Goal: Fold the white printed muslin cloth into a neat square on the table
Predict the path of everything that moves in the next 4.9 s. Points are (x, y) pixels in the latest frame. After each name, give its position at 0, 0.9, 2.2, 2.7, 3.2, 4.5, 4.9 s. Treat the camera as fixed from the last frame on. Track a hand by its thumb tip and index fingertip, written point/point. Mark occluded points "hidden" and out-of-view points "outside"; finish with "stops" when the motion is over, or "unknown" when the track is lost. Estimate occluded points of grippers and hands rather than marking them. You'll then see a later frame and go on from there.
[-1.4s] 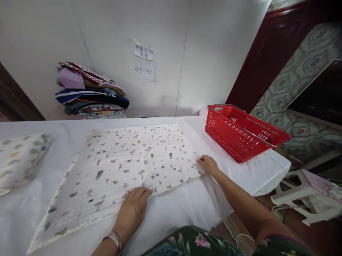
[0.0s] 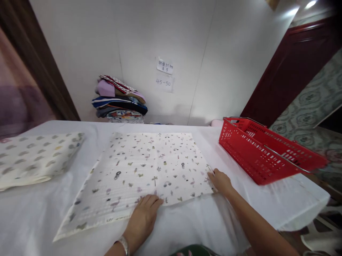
white printed muslin cloth: (145, 169) (147, 168) (167, 167) (166, 171) (166, 171) (164, 172) (163, 174)
left hand: (152, 209)/(163, 203) (154, 204)/(162, 197) (156, 207)/(162, 199) (158, 210)/(159, 206) (158, 209)/(159, 203) (58, 241)/(62, 228) (42, 251)/(56, 229)
right hand: (210, 172)/(213, 175) (218, 179)/(216, 174) unknown

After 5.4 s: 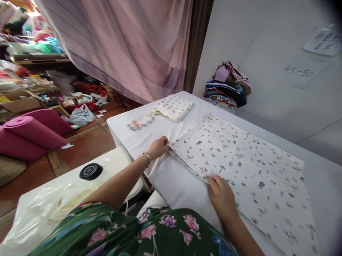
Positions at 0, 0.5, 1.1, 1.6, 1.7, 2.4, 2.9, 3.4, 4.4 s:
left hand: (166, 147)/(168, 144) (166, 150)/(173, 143) (168, 152)/(175, 148) (183, 159)/(186, 160) (185, 160)/(187, 162) (185, 163)/(187, 163) (184, 167)/(186, 166) (185, 166)/(188, 165) (186, 164)/(187, 165)
right hand: (211, 184)/(206, 178) (206, 180)/(201, 173) stops

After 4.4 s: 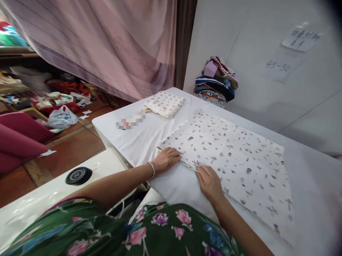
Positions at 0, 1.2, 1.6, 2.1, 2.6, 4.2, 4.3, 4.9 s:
white printed muslin cloth: (229, 157) (228, 155) (227, 153) (222, 151) (221, 148) stops
left hand: (180, 159)/(181, 160) (179, 157)/(183, 157) (176, 158)/(181, 158) (173, 156)/(179, 156) (166, 153)/(175, 153) (173, 132)/(172, 128) (175, 130)/(173, 128) (189, 116)/(186, 120)
right hand: (199, 173)/(195, 168) (201, 172)/(197, 165) (195, 170)/(191, 167) (186, 166)/(186, 167) (203, 175)/(201, 168) unknown

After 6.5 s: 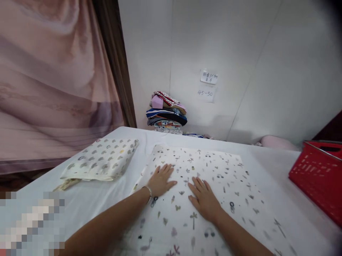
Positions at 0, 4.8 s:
white printed muslin cloth: (197, 192) (194, 199)
left hand: (176, 181)/(175, 168) (119, 229)/(114, 221)
right hand: (191, 196)/(189, 184) (252, 212)/(252, 199)

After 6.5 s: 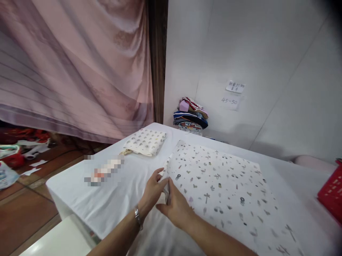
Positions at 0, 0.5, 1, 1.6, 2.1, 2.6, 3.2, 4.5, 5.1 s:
white printed muslin cloth: (216, 186) (217, 184) (232, 188) (250, 192) (249, 191) (250, 190) (247, 192) (201, 182) (202, 184)
left hand: (168, 178)/(165, 170) (162, 170)/(162, 170) (174, 176)/(174, 175) (237, 239)/(243, 231) (238, 233)/(242, 227) (230, 226)/(239, 219) (215, 221)/(219, 218) (168, 162)/(169, 162) (167, 165)/(170, 164)
right hand: (161, 205)/(167, 176) (176, 178)/(173, 173) unknown

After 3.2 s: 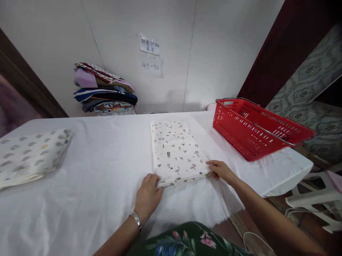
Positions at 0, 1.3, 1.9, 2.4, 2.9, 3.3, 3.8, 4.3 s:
white printed muslin cloth: (176, 149) (142, 163) (143, 165) (148, 166) (151, 164) (153, 154) (152, 152) (150, 150)
left hand: (157, 188)/(160, 184) (82, 172)/(85, 170) (83, 175)/(90, 171) unknown
right hand: (209, 167)/(207, 164) (183, 177)/(182, 179) (179, 135)/(180, 134) (190, 154)/(193, 157) (177, 135)/(178, 133) (179, 128)/(181, 128) (183, 138)/(184, 133) (181, 160)/(178, 159)

